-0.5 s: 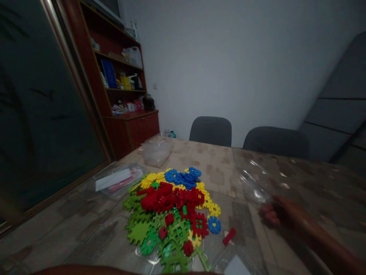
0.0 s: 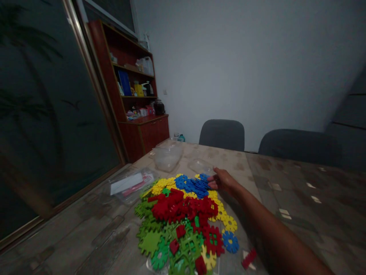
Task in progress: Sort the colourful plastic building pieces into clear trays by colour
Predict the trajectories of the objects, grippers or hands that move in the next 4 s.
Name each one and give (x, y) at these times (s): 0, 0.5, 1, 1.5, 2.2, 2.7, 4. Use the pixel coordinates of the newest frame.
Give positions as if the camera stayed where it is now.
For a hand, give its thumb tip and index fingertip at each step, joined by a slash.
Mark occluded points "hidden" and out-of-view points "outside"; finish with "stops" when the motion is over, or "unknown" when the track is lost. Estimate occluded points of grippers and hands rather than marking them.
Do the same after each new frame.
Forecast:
clear lid with white label: (222, 231) (196, 187) (139, 183) (141, 182) (142, 178) stops
bunch of red plastic building pieces: (183, 209) (183, 209) (183, 209) (183, 209) (189, 222) (190, 221) (193, 223)

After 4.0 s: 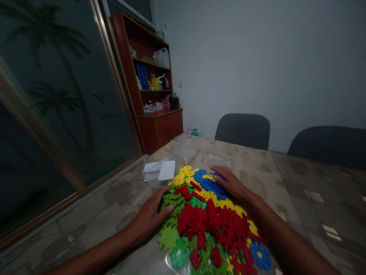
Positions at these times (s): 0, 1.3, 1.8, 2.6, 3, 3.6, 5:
clear plastic tray: (220, 161) (224, 162) (324, 204) stops
pile of colourful plastic building pieces: (209, 218) (215, 224) (216, 229) (217, 230) (222, 236) (217, 233) (216, 233)
bunch of red plastic building pieces: (214, 225) (235, 250) (235, 250) (235, 250) (239, 261) (236, 261) (232, 262)
left hand: (172, 204)/(171, 189) (176, 202)/(171, 185) (189, 201)/(189, 185) (210, 175)/(202, 178) (231, 209)/(230, 192) (220, 183)/(219, 180) (204, 187)/(201, 179)
right hand: (212, 178)/(208, 172) (236, 162)/(234, 162) unknown

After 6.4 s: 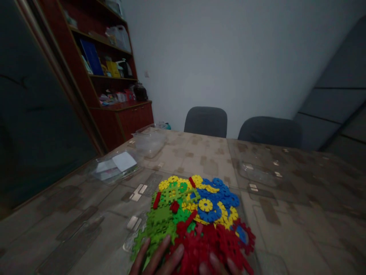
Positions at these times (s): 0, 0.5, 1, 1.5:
clear plastic tray: (257, 174) (257, 174) (264, 172) (271, 163)

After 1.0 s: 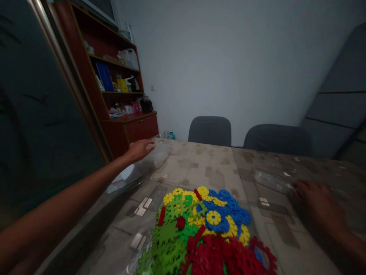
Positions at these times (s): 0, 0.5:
clear plastic tray: (274, 183) (280, 173)
left hand: (153, 146)/(154, 146) (161, 149)/(157, 148)
right hand: (292, 187)/(290, 187) (299, 183)/(296, 186)

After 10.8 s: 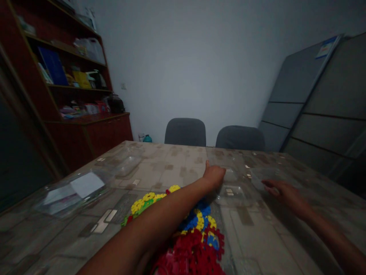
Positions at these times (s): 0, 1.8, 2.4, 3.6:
clear plastic tray: (266, 182) (264, 189) (262, 192) (268, 190)
pile of colourful plastic building pieces: (180, 228) (170, 221) (166, 221) (166, 234)
bunch of red plastic building pieces: (189, 254) (193, 236) hidden (176, 260)
right hand: (265, 187)/(260, 184) (253, 192)/(246, 186) (247, 193)/(240, 190) unknown

